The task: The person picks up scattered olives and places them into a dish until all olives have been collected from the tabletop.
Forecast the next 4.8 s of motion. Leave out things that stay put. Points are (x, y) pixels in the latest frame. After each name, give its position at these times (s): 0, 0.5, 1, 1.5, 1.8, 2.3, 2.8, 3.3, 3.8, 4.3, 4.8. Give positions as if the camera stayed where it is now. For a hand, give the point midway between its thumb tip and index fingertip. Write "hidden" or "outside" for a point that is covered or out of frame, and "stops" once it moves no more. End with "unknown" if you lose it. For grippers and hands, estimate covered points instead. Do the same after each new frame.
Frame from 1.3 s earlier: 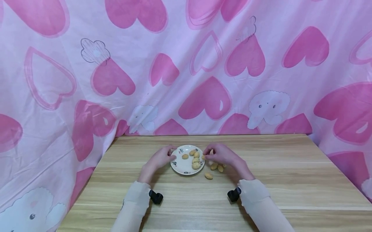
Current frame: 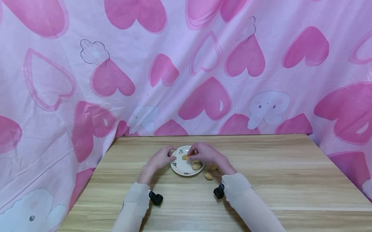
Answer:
yellowish olive: (214, 167) (214, 167) (214, 167) (214, 167) (214, 167) (214, 167) (214, 167) (213, 167) (211, 165) (209, 164) (206, 164)
right hand: (189, 159) (186, 161) (190, 159) (200, 159) (204, 160) (210, 163) (212, 166) (214, 168) (212, 165) (209, 165) (206, 166)

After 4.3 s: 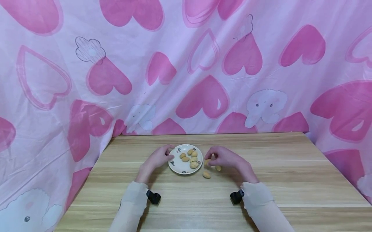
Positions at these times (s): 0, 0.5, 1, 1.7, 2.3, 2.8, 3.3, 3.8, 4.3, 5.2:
yellowish olive: (207, 162) (204, 163) (199, 161) (187, 161) (185, 164) stops
right hand: (207, 163) (204, 164) (198, 163) (186, 162) (185, 165) (187, 163) (201, 161) (209, 160) (215, 161) (222, 163)

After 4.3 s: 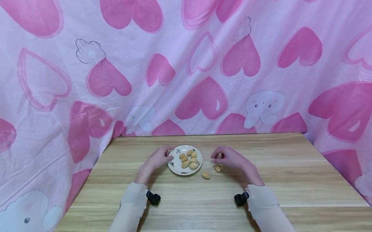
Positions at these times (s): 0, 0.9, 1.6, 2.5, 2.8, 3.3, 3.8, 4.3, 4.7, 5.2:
yellowish olive: (221, 165) (221, 163) (220, 160) (211, 162) (207, 162) (201, 163) (192, 163) (187, 167) stops
right hand: (214, 161) (221, 163) (220, 162) (211, 165) (207, 166) (201, 165) (191, 166) (186, 170) (185, 171) (195, 166)

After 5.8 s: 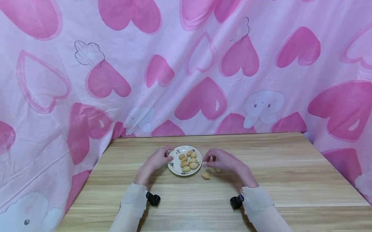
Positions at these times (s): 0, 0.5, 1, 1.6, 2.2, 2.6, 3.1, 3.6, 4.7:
yellowish olive: (217, 169) (217, 169) (216, 168) (215, 165) (207, 165) (201, 164) (192, 164) (183, 164) (179, 167)
right hand: (206, 165) (212, 165) (215, 170) (214, 168) (206, 167) (200, 166) (190, 166) (182, 166) (179, 168)

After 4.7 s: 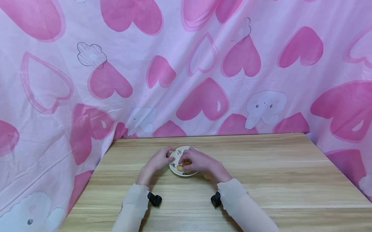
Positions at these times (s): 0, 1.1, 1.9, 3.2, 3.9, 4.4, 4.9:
yellowish olive: (208, 177) (208, 177) (206, 175) (188, 165) (182, 160) (178, 158) (179, 159)
right hand: (181, 169) (202, 173) (206, 179) (187, 168) (181, 163) (177, 161) (177, 161)

